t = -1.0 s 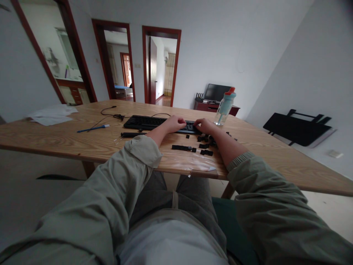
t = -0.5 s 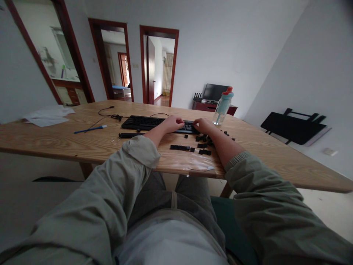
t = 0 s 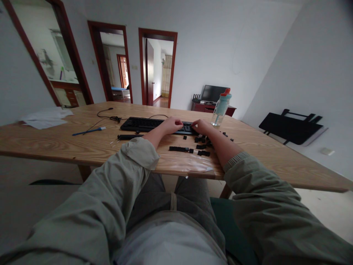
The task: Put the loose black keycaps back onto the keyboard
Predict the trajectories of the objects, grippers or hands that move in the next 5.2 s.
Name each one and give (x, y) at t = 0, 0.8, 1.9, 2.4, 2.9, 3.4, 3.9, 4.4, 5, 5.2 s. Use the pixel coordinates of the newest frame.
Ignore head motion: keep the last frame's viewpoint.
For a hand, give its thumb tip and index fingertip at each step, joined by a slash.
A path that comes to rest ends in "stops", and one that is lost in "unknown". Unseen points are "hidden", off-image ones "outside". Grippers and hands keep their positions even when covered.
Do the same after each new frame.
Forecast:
black keycap: hidden hidden (201, 142) (188, 122) (183, 117) (187, 122) stops
left hand: (182, 127)/(183, 128) (182, 128)/(182, 130) (196, 145)/(197, 145) (189, 126)/(189, 126) (184, 117)/(184, 118) (171, 115)/(171, 111) (170, 115)/(171, 114) stops
right hand: (193, 128)/(191, 127) (196, 130)/(191, 127) (197, 126)/(193, 125) (197, 122)/(193, 119) (185, 119)/(181, 117) (187, 123)/(186, 122) (186, 125)/(184, 125) stops

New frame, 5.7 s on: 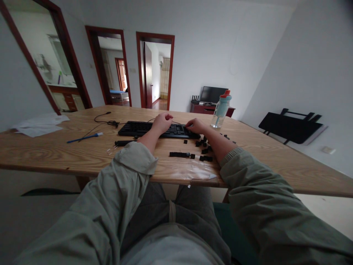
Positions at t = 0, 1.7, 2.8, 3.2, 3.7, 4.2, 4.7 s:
black keycap: hidden hidden (201, 138) (183, 118) (182, 119) (189, 122) (183, 128)
left hand: (171, 120)/(172, 119) (183, 142)/(186, 140) (196, 139)/(195, 141) (184, 120)/(182, 123) (183, 119)/(182, 124) (175, 122)/(175, 123) (175, 126)/(175, 127)

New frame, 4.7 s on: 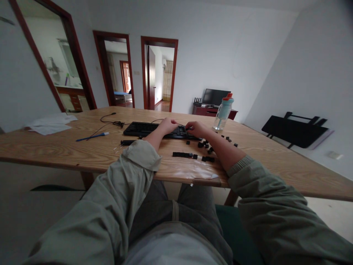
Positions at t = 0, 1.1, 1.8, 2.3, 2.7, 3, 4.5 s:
black keycap: (186, 129) (182, 123) (182, 123) (194, 129) (192, 129) stops
left hand: (178, 127)/(178, 128) (184, 126)/(183, 124) (182, 123)/(184, 122) (181, 123)/(182, 122) (182, 124)/(182, 125) stops
right hand: (188, 132)/(185, 129) (184, 125)/(182, 122) (185, 126)/(181, 122) (196, 129)/(194, 128) (193, 130)/(191, 129) (192, 130)/(191, 129) (194, 132)/(190, 129)

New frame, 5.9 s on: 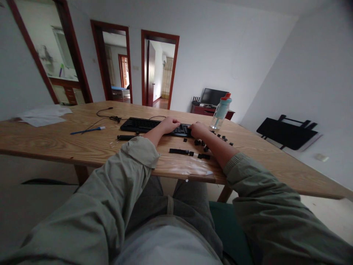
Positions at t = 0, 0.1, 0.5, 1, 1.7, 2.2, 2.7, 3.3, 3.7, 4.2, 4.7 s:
black keycap: hidden hidden hidden hidden hidden hidden hidden (205, 149) (204, 132) (202, 126) (191, 127)
left hand: (181, 125)/(180, 127) (181, 126)/(181, 127) (182, 123)/(182, 125) (168, 121)/(169, 122) (156, 139)/(160, 143) (162, 138)/(165, 142) (166, 133)/(167, 137) (169, 128)/(168, 131) (170, 127)/(170, 129) (167, 125)/(167, 128) (166, 123)/(165, 126)
right hand: (192, 132)/(188, 129) (192, 132)/(188, 129) (191, 130)/(188, 128) (190, 128)/(189, 129) (191, 129)/(188, 129) (192, 130)/(188, 131) (199, 125)/(194, 123) (207, 150)/(204, 150) (204, 133)/(204, 134) (202, 126)/(202, 127) (191, 128)/(191, 128)

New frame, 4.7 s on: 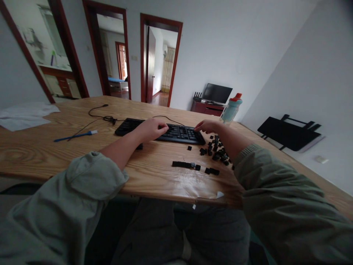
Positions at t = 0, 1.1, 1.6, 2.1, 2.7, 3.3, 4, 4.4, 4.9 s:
black keycap: (189, 148) (189, 148) (189, 148) (189, 148) (189, 148) (188, 149) (187, 147) (187, 148) (179, 146)
left hand: (168, 129)/(167, 132) (168, 130)/(168, 132) (169, 130)/(168, 133) (171, 132)/(171, 133) (185, 144)/(184, 142) (187, 149)/(188, 148) (187, 148)/(187, 147) (188, 143)/(189, 141) (180, 146)/(179, 147)
right hand: (194, 132)/(195, 131) (194, 132)/(196, 132) (194, 133)/(196, 132) (194, 133)/(197, 131) (233, 138)/(232, 139) (224, 145)/(223, 143) (226, 143)/(224, 143) (214, 145)/(211, 144) (199, 144)/(197, 144)

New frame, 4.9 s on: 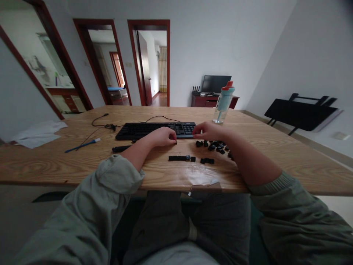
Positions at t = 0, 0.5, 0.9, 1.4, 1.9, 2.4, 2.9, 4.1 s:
black keycap: hidden (192, 145) (187, 144) (183, 143) stops
black keycap: hidden hidden hidden hidden (196, 141) (188, 143) (188, 142) hidden
right hand: (194, 138)/(193, 138) (195, 147)/(193, 145) (190, 143)/(186, 141) (186, 142)/(184, 143) (200, 144)/(196, 143) (191, 142)/(187, 140) stops

